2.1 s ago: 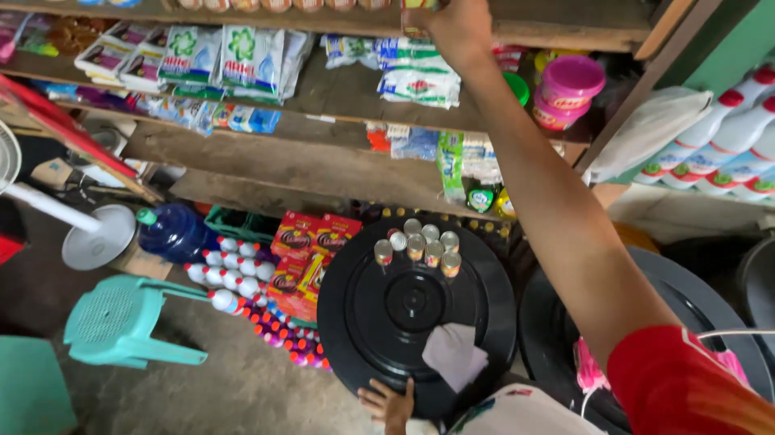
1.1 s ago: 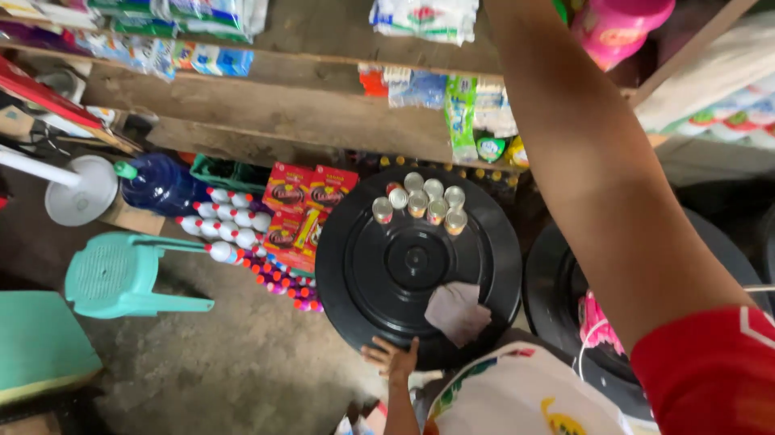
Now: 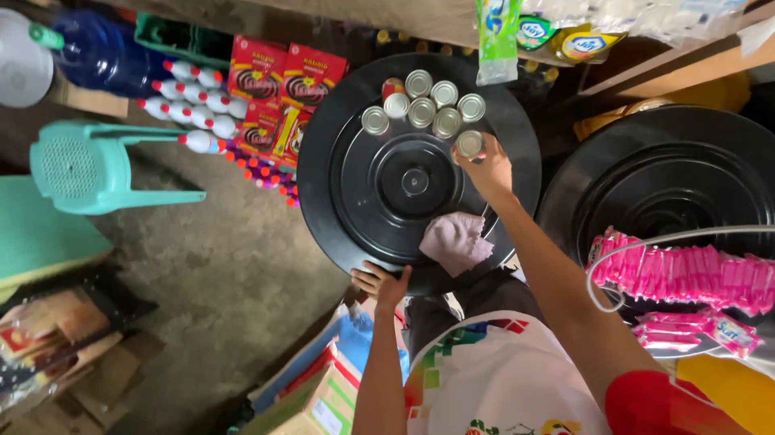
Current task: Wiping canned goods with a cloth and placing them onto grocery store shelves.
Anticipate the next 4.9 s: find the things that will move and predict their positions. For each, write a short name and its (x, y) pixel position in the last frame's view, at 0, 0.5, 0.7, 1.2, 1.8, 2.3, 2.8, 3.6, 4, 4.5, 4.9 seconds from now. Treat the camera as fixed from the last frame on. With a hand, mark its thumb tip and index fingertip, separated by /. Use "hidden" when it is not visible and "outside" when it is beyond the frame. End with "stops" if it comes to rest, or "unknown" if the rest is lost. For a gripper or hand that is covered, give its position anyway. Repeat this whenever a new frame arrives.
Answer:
small red and yellow can: (470, 146) (406, 254) (366, 254) (368, 246) (356, 252) stops
pale lilac cloth: (455, 243) (455, 243) (459, 239) (450, 244) (463, 270) (480, 220) (454, 225) (456, 233) (425, 252) (439, 260) (448, 264)
left hand: (409, 267)/(359, 263) (425, 263)/(403, 242) (388, 256)/(358, 246) (387, 265)/(352, 249) (451, 271)/(442, 254) (417, 278)/(408, 268) (447, 258)/(452, 238) (439, 259)/(439, 260) (419, 293)/(424, 292) (410, 267)/(386, 245) (429, 310)/(433, 296)
right hand: (455, 158)/(475, 137) (428, 271)/(434, 245) (444, 271)/(452, 242) (467, 242)/(461, 238) (475, 237)/(458, 249) (468, 255)/(475, 235) (482, 273)/(482, 267) (483, 260)/(487, 248) (475, 245)/(484, 233) (462, 242)/(463, 235) (480, 266)/(473, 239)

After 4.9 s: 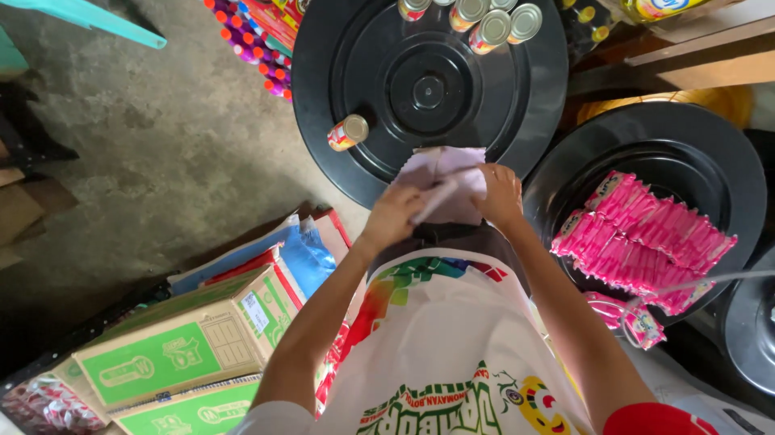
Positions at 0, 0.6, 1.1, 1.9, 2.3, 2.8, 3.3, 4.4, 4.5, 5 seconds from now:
pale lilac cloth: (444, 185) (446, 186) (437, 180) (443, 162) (445, 156) (457, 159) (444, 175) (489, 176) stops
left hand: (409, 223)/(420, 209) (428, 189)/(423, 180) (402, 179)/(394, 174) (402, 135)/(399, 125) (401, 137)/(401, 124) (409, 184)/(388, 178) (391, 186)/(386, 184) (455, 183)/(450, 176) (456, 183)/(450, 176) (448, 193)/(444, 192)
right hand: (473, 198)/(478, 167) (461, 195)/(454, 183) (470, 189)/(462, 176) (477, 146)/(478, 140) (478, 133)/(481, 129) (431, 138)/(423, 119) (421, 148)/(419, 133) (491, 149)/(506, 131) (485, 154)/(500, 135) (496, 150)/(508, 135)

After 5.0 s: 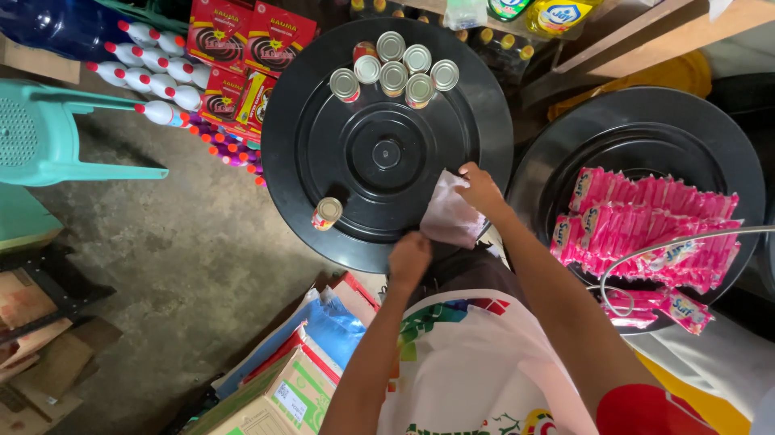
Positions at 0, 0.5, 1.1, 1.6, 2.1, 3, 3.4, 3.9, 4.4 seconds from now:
pale lilac cloth: (453, 210) (453, 210) (456, 213) (466, 224) (479, 214) (430, 251) (459, 256) (456, 246) (452, 247)
left hand: (426, 240)/(422, 239) (459, 264)/(463, 247) (464, 252)/(462, 250) (453, 226)/(448, 210) (441, 236)/(423, 237) (354, 240)/(410, 215) (412, 273)/(418, 236) (434, 279)/(427, 241) (423, 270)/(435, 246)
right hand: (454, 188)/(461, 171) (465, 184)/(466, 177) (467, 187)/(472, 180) (459, 214)/(458, 202) (495, 182)/(483, 180) (403, 333)/(388, 308) (489, 219)/(470, 201) (574, 243)/(469, 210) (476, 247)/(474, 218)

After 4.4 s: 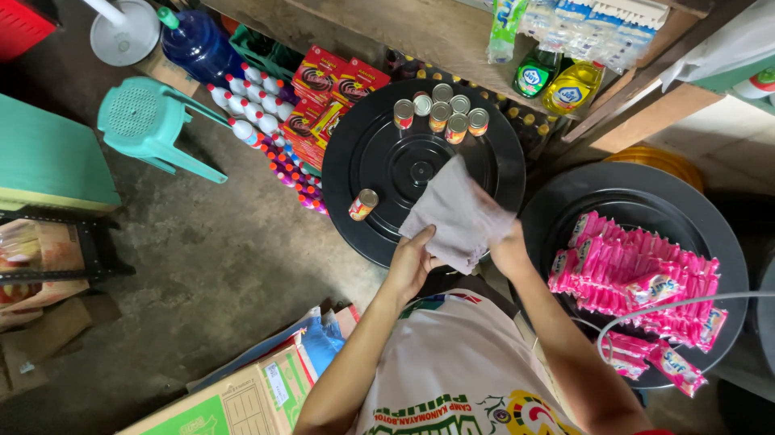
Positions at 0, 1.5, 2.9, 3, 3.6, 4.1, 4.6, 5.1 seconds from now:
small red and yellow can: (363, 204) (370, 209) (482, 372) (485, 386) (487, 411) (511, 377) (509, 368) (506, 376)
pale lilac cloth: (458, 216) (466, 271) (539, 374) (547, 387) (543, 420) (558, 395) (532, 384) (523, 398)
left hand: (431, 228)/(443, 218) (380, 229)/(360, 195) (479, 376)/(487, 348) (483, 393)/(490, 364) (485, 416)/(488, 381) (512, 387)/(511, 344) (499, 376)/(510, 347) (497, 391)/(498, 352)
right hand: (477, 219)/(479, 194) (470, 267)/(471, 264) (531, 378)/(553, 352) (541, 394)/(555, 368) (526, 431)/(547, 395) (558, 407)/(560, 380) (545, 399)/(537, 362) (541, 408)/(528, 382)

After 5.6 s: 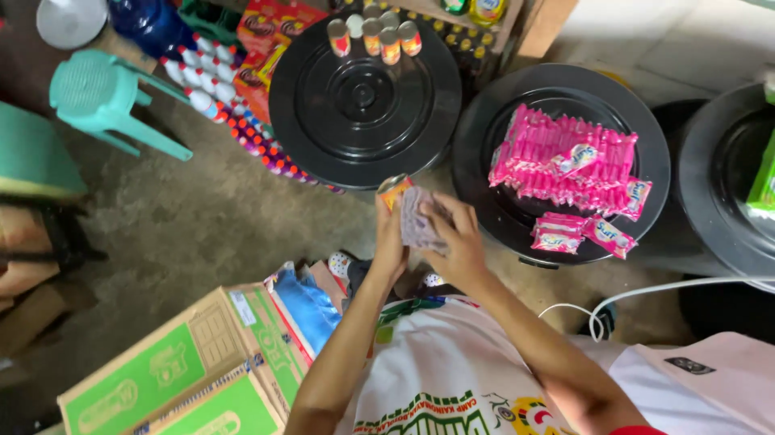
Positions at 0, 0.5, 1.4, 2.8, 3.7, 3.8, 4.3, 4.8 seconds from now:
small red and yellow can: (395, 195) (414, 174) (398, 143) (349, 60) (329, 33) (324, 27) (305, 21) (305, 6)
pale lilac cloth: (420, 220) (422, 204) (402, 150) (362, 47) outside outside (331, 17) (335, 27)
left hand: (402, 195)/(399, 180) (404, 182)/(416, 172) (387, 138)/(417, 138) (331, 40)/(360, 41) (308, 4)/outside outside outside outside
right hand: (423, 243)/(428, 206) (422, 232)/(422, 191) (397, 187)/(413, 131) (361, 73)/(374, 34) (335, 28)/outside (334, 12)/outside (326, 45)/(328, 14) (333, 53)/(331, 8)

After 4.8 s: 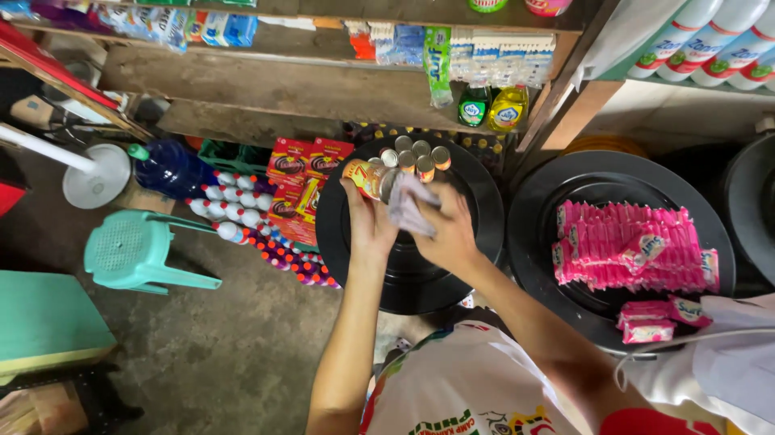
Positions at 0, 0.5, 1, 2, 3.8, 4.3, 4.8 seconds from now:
small red and yellow can: (369, 180) (409, 205) (434, 210) (434, 201) hidden hidden hidden
pale lilac cloth: (412, 203) (426, 187) (441, 243) (443, 272) hidden hidden (447, 270)
left hand: (342, 181)/(372, 163) (389, 190)/(411, 176) (443, 219)/(424, 188) (448, 213)/(425, 177) unknown
right hand: (412, 222)/(408, 190) (421, 211)/(427, 177) (456, 220)/(442, 218) (435, 254)/(422, 235) outside outside unknown

